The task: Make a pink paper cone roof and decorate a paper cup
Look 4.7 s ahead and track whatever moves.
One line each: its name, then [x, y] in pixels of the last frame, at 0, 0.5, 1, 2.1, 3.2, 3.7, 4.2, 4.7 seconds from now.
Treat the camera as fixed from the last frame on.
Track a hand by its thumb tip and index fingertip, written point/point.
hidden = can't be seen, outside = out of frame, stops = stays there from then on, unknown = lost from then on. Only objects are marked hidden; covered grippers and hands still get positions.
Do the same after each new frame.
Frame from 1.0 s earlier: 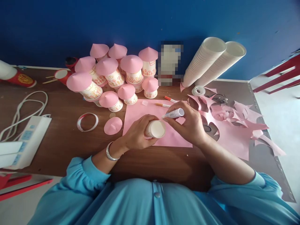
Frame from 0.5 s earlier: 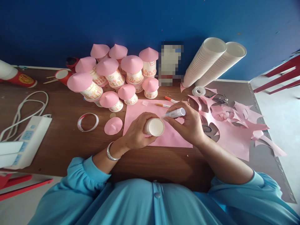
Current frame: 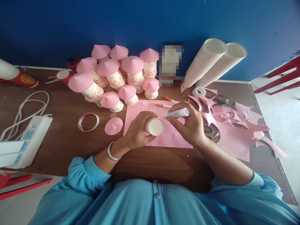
glue pen: [177, 114] [176, 120] [167, 126] [175, 121] [173, 123] [166, 132] [179, 119] [174, 115]
left hand: [158, 131]/[157, 117] [159, 129]/[157, 116] [156, 128]/[157, 116] [157, 130]/[158, 117] [153, 126]/[155, 114] [157, 127]/[155, 115] stops
right hand: [166, 116]/[172, 115] [165, 123]/[169, 117] [159, 128]/[162, 123] [165, 123]/[166, 120] [162, 125]/[166, 121] [156, 135]/[158, 131] [168, 121]/[170, 118] [164, 119]/[167, 116]

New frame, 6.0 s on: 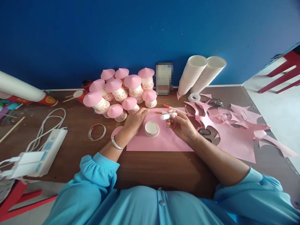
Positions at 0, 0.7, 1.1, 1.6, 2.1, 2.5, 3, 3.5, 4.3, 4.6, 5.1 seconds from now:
glue pen: [168, 116] [146, 121] [138, 113] [140, 109] [138, 109] [155, 99] [156, 107] [152, 111] [171, 119] [168, 119] [163, 129]
left hand: [142, 116]/[149, 112] [160, 125]/[161, 118] [153, 115]/[154, 112] [154, 115]/[154, 111] [154, 115]/[152, 117] [146, 112]/[150, 107] [148, 114]/[149, 110] [147, 114]/[147, 112] [131, 124]/[136, 121] [122, 136]/[123, 128] [120, 134]/[121, 124]
right hand: [171, 114]/[169, 113] [163, 119]/[159, 125] [158, 118]/[160, 115] [159, 115]/[159, 112] [157, 119]/[160, 113] [166, 105]/[166, 106] [162, 108]/[163, 109] [161, 113]/[157, 113] [179, 121]/[176, 119] [180, 121]/[179, 118] [175, 129]/[172, 126]

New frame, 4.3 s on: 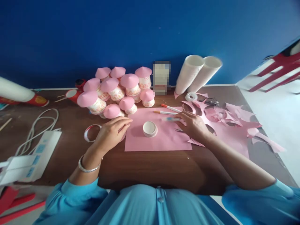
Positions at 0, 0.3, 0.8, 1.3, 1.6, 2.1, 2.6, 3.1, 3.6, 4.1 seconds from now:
glue pen: [171, 119] [167, 119] [163, 129] [163, 129] [163, 129] [163, 129] hidden hidden hidden hidden
pink paper cone roof: [114, 135] [115, 136] [116, 136] [115, 138] [116, 141] [122, 148] [157, 138] [156, 131] [153, 127] [146, 121]
left hand: [129, 124]/[134, 121] [120, 137]/[121, 128] [118, 134]/[119, 124] [120, 137]/[121, 126] [119, 136]/[124, 130] [132, 129]/[126, 131] [158, 129]/[153, 120] [156, 126]/[151, 116] [156, 127]/[151, 114] [140, 113]/[139, 110]
right hand: [177, 120]/[174, 118] [179, 120]/[177, 117] [174, 128]/[171, 125] [160, 149]/[156, 150] [157, 151]/[156, 154] [149, 146]/[148, 133] [163, 124]/[163, 129] [162, 121]/[164, 129] [161, 122]/[163, 128] [163, 119]/[166, 127]

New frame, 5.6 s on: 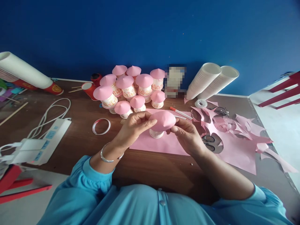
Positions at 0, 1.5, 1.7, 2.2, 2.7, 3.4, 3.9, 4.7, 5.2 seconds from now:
pink paper cone roof: [162, 121] [160, 128] stops
left hand: [159, 120]/[154, 126] [156, 124]/[150, 128] [155, 124]/[150, 128] [155, 124]/[150, 129] [155, 124]/[149, 129] [153, 123]/[149, 129] [154, 124]/[151, 128] [154, 123]/[151, 128] [151, 123]/[150, 123]
right hand: [171, 126]/[168, 127] [166, 128]/[170, 136] [166, 128]/[169, 136] [165, 128]/[170, 137] [165, 127]/[169, 137] [165, 129]/[164, 118] [154, 133]/[152, 121] [154, 133]/[152, 121] [157, 132]/[157, 115]

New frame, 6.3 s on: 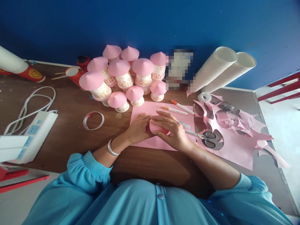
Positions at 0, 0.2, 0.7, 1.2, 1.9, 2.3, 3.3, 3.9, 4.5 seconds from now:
left hand: [160, 132]/[163, 121] [159, 133]/[163, 122] [160, 132]/[164, 120] [161, 133]/[165, 120] [152, 115]/[150, 121] [157, 120]/[151, 123] [157, 118]/[150, 124] [158, 122]/[150, 125] [163, 125]/[162, 101]
right hand: [154, 130]/[149, 122] [153, 131]/[149, 122] [153, 129]/[148, 123] [152, 127]/[148, 127] [156, 129]/[151, 118] [155, 129]/[154, 113] [161, 127]/[163, 108] [161, 127]/[161, 110] [176, 118]/[180, 104]

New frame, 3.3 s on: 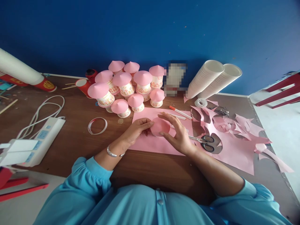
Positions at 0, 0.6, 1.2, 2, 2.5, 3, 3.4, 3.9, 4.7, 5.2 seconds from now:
pink paper cone roof: [160, 126] [160, 127] [161, 126] [167, 124] [160, 127] stops
left hand: [156, 122]/[150, 128] [157, 126]/[150, 129] [161, 129]/[160, 107] [171, 132]/[174, 111] [156, 123]/[151, 124] [157, 126]/[151, 129] [157, 126]/[150, 131] [159, 128]/[151, 133] [158, 127]/[150, 132] [151, 122]/[147, 127]
right hand: [159, 131]/[161, 113] [160, 131]/[160, 115] [174, 122]/[176, 109] [175, 123]/[172, 114] [162, 132]/[164, 114] [159, 132]/[163, 114] [159, 133]/[162, 113] [156, 131]/[160, 112] [156, 131]/[160, 111] [160, 131]/[165, 110]

